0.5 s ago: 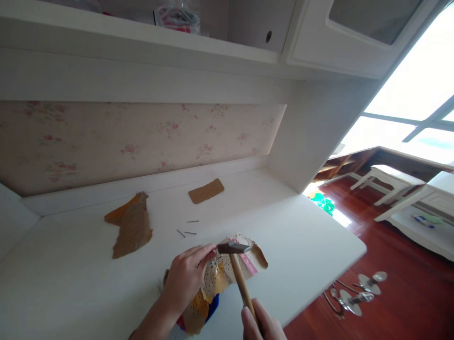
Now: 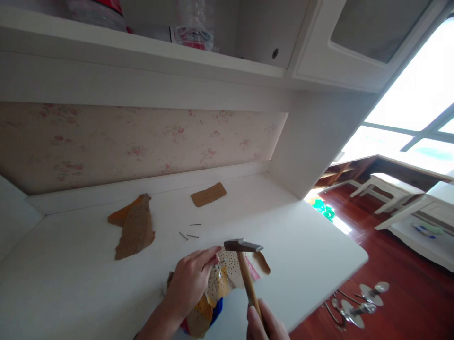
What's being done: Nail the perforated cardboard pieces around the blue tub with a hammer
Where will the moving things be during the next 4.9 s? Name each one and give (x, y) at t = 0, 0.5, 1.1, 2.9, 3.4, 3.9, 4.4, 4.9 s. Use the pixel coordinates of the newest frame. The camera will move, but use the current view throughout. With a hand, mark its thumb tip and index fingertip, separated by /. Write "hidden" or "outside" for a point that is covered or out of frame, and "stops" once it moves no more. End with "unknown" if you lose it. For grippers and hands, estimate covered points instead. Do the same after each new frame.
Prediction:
hammer with wooden handle: hidden (264, 253) (259, 258) (242, 267) stops
small metal nail: hidden (207, 252) (218, 257) stops
left hand: (216, 258)/(223, 250) (209, 250)/(210, 240) (215, 256)/(221, 256) (215, 256)/(216, 266) stops

